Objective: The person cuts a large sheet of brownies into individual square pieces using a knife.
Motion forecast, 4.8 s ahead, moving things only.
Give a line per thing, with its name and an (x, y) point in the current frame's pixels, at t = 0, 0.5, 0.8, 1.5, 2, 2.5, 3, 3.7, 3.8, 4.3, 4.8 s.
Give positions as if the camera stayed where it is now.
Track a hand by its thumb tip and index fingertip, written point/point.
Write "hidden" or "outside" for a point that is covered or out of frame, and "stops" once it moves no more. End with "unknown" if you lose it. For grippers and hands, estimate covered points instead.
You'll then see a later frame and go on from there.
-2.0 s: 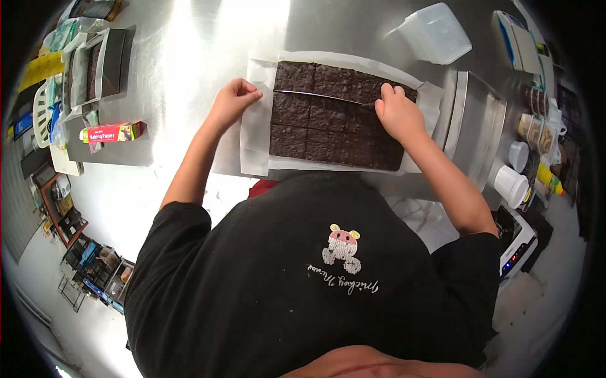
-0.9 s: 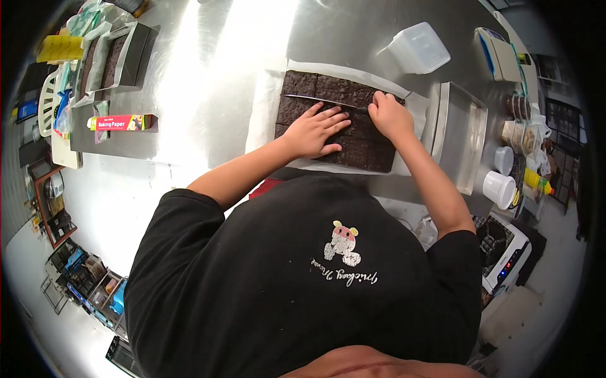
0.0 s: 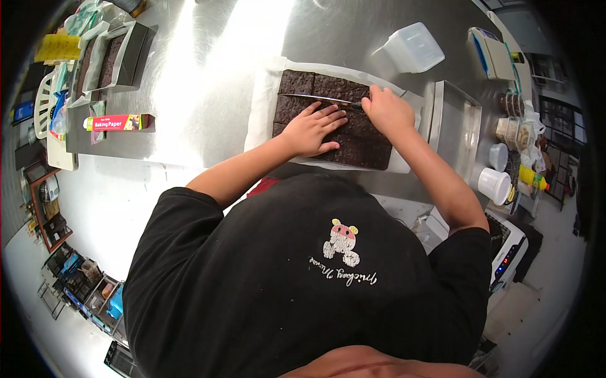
long knife with black handle: (335, 100) (329, 97) (332, 91) (381, 115) (383, 117) (383, 116) (383, 117) (389, 116) (388, 117) (388, 116) (383, 117)
left hand: (338, 145)/(345, 118) (338, 146)/(344, 118) (338, 146)/(344, 119) (257, 98)/(262, 89) (264, 91)/(270, 84) (281, 88)/(285, 82) (348, 99)/(349, 94) (352, 106)/(350, 104) (352, 106)/(349, 104) (351, 106)/(349, 104) (301, 80)/(298, 78)
right hand: (367, 99)/(377, 98) (361, 90)/(374, 88) (362, 82)/(378, 80) (418, 119)/(422, 124) stops

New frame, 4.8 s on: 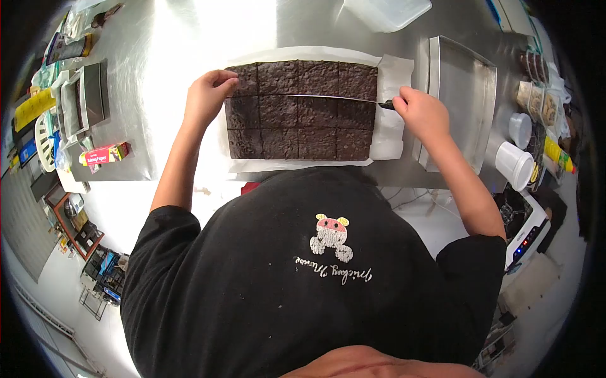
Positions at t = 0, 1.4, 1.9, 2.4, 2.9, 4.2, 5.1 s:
left hand: (235, 81)/(234, 78) (291, 92)/(292, 86) (296, 95)/(296, 90) (297, 95)/(295, 89) (298, 95)/(296, 90) (299, 94)/(295, 90) (263, 104)/(257, 103)

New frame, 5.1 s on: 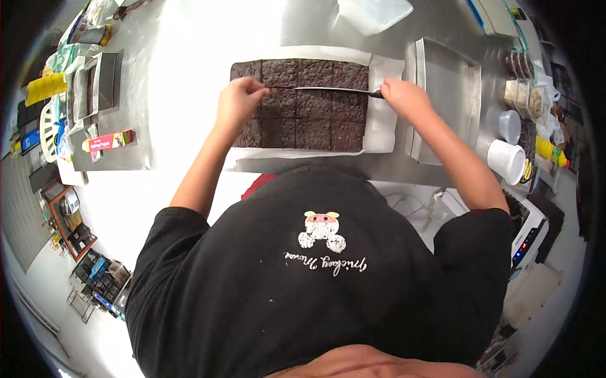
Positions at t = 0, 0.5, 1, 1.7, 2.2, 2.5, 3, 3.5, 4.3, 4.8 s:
long knife with black handle: (345, 90) (344, 88) (345, 87) (346, 86) (347, 86) (347, 85) (348, 85) (347, 89) (420, 116) (394, 119)
left hand: (266, 91)/(260, 92) (277, 125)/(274, 117) (324, 141)/(324, 107) (324, 141)/(323, 108) (323, 139)/(323, 108) (323, 139)/(322, 108) (323, 139)/(323, 108) (315, 132)/(316, 109) (238, 117)/(242, 105) (345, 189)/(351, 177)
right hand: (384, 88)/(389, 94) (386, 88)/(389, 92) (386, 88)/(390, 91) (387, 89)/(390, 92) (388, 89)/(392, 92) (389, 88)/(392, 92) (390, 88)/(392, 92) (390, 87)/(394, 91) (416, 166)/(424, 151) (395, 166)/(404, 146)

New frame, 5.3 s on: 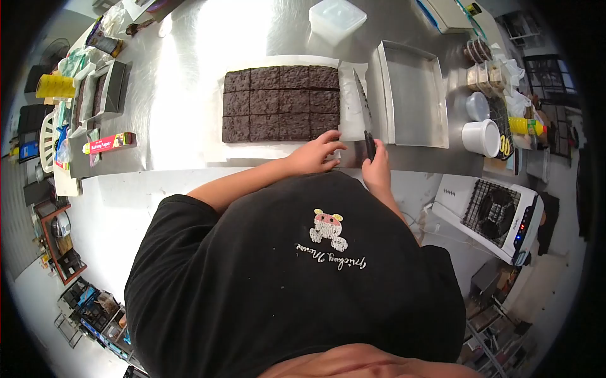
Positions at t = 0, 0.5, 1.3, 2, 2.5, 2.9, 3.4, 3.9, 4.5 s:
long knife with black handle: (366, 116) (367, 109) (359, 104) stops
red baking paper box: (109, 144) (109, 144) (109, 144) (109, 144) (100, 149) (96, 151) (103, 150) stops
left hand: (338, 162)/(345, 150) (347, 167)/(352, 156) (314, 165)/(317, 156) (142, 142)/(132, 133) (121, 146)/(115, 139) (108, 150)/(100, 141) (81, 99)/(77, 96) (86, 98)/(85, 97) (88, 93)/(90, 94)
right hand: (370, 160)/(377, 141) (374, 153)/(380, 134) (361, 148)/(365, 118) (361, 136)/(377, 116) (219, 138)/(227, 111) (186, 127)/(183, 108) (98, 104)/(106, 95) (106, 91)/(111, 87) (106, 85)/(112, 81)

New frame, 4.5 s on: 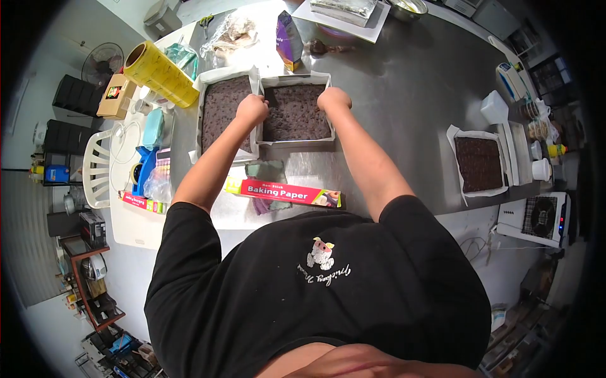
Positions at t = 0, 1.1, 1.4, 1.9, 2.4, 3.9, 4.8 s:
square brownie slab on baking paper: (294, 112) (296, 113) (314, 114) (327, 117) (329, 111) (337, 103) (428, 164)
deep square metal baking pan: (296, 112) (297, 113) (315, 114) (328, 117) (334, 121) stops
left hand: (266, 102)/(263, 105) (272, 108)/(259, 111) (288, 109)/(280, 112) (303, 111)/(292, 116) (300, 107)/(293, 114) (300, 100)/(299, 108) (406, 142)/(397, 148)
right hand: (326, 103)/(327, 102) (327, 109)/(327, 107) (346, 107)/(346, 106) (357, 112)/(358, 110) (363, 105)/(364, 113) (376, 92)/(371, 95) (464, 159)/(460, 162)

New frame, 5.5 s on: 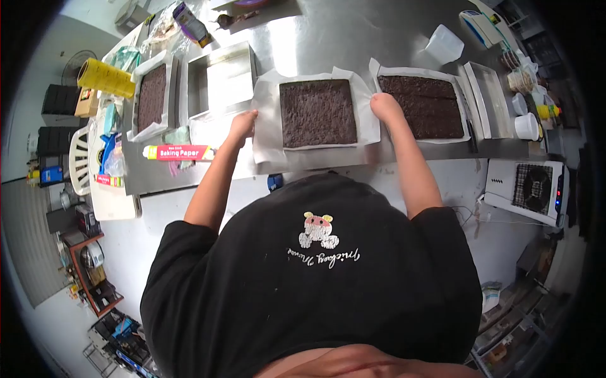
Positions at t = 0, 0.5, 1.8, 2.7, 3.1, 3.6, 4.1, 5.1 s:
left hand: (255, 111)/(258, 119) (253, 117)/(247, 123) (302, 137)/(297, 130) (277, 84)/(270, 73) (275, 118)/(261, 99) (291, 138)/(260, 115) (296, 154)/(267, 119) (298, 155)/(267, 118)
right hand: (374, 101)/(372, 102) (371, 98)/(371, 97) (347, 133)/(343, 122) (343, 90)/(348, 69) (350, 115)/(360, 87) (348, 135)/(361, 98) (351, 149)/(356, 106) (350, 151)/(354, 107)

